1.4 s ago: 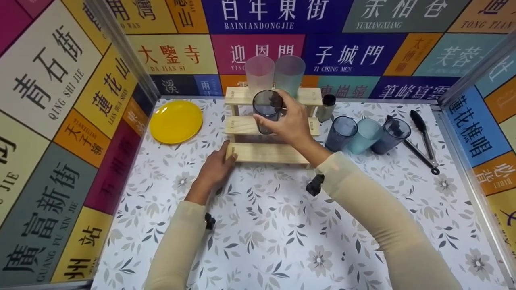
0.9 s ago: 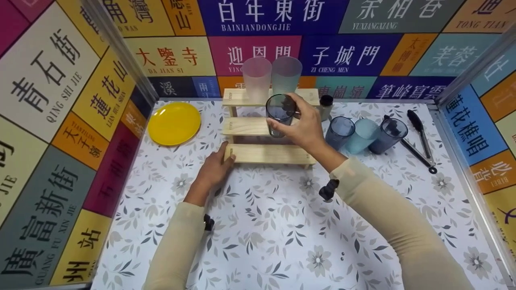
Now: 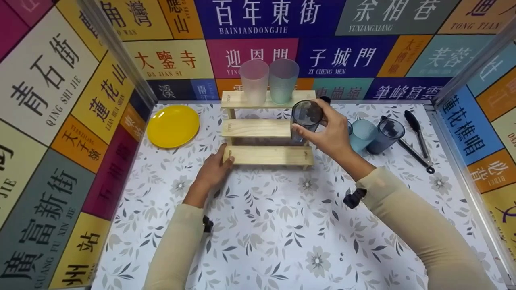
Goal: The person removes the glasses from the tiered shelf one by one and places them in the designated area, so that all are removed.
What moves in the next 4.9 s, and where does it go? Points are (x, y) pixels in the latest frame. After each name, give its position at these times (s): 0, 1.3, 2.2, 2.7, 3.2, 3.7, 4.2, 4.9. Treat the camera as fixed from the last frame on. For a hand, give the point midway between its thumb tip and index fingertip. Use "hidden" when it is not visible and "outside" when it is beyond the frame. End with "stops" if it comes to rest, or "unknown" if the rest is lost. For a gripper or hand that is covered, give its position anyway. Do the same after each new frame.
dark smoky blue glass: (306, 121) (337, 139) (343, 152) (341, 154) (340, 154) (340, 154) (340, 155) (333, 159)
right hand: (306, 111) (338, 129) (343, 144) (342, 146) (341, 146) (341, 147) (342, 147) (348, 127)

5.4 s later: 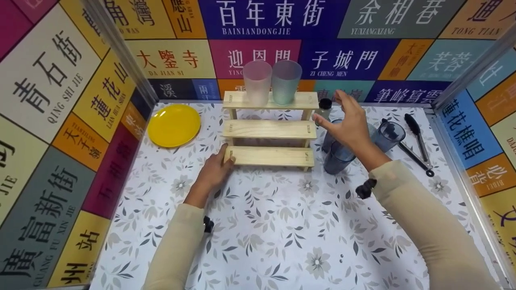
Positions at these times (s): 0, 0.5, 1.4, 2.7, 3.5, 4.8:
frosted teal glass: (285, 81) (285, 81) (286, 82) (290, 82) (300, 84) (327, 100)
right hand: (329, 100) (307, 83) (290, 70) (293, 70) (301, 73) (329, 89)

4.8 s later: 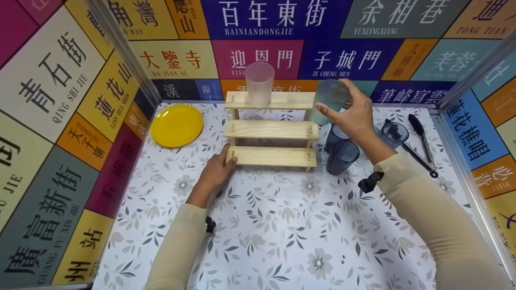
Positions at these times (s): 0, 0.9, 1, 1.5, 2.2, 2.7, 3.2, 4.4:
frosted teal glass: (330, 101) (362, 123) (366, 125) (381, 133) (385, 144) (373, 157) (369, 161) (367, 156)
right hand: (331, 89) (363, 111) (366, 113) (383, 120) (387, 133) (377, 147) (374, 151) (375, 121)

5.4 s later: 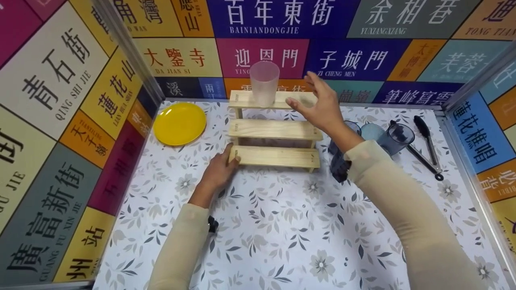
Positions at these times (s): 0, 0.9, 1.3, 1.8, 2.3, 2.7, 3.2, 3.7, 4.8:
frosted clear glass: (264, 82) (264, 80) (264, 80) (267, 79) (277, 83) (291, 87) (310, 96) (335, 103) (391, 136)
right hand: (303, 83) (269, 71) (267, 70) (269, 70) (277, 73) (290, 78) (311, 86) (336, 94) (396, 125)

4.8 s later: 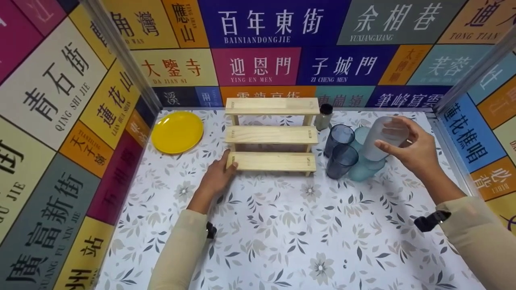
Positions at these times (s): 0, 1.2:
frosted clear glass: (384, 138) (401, 162)
right hand: (387, 127) (403, 152)

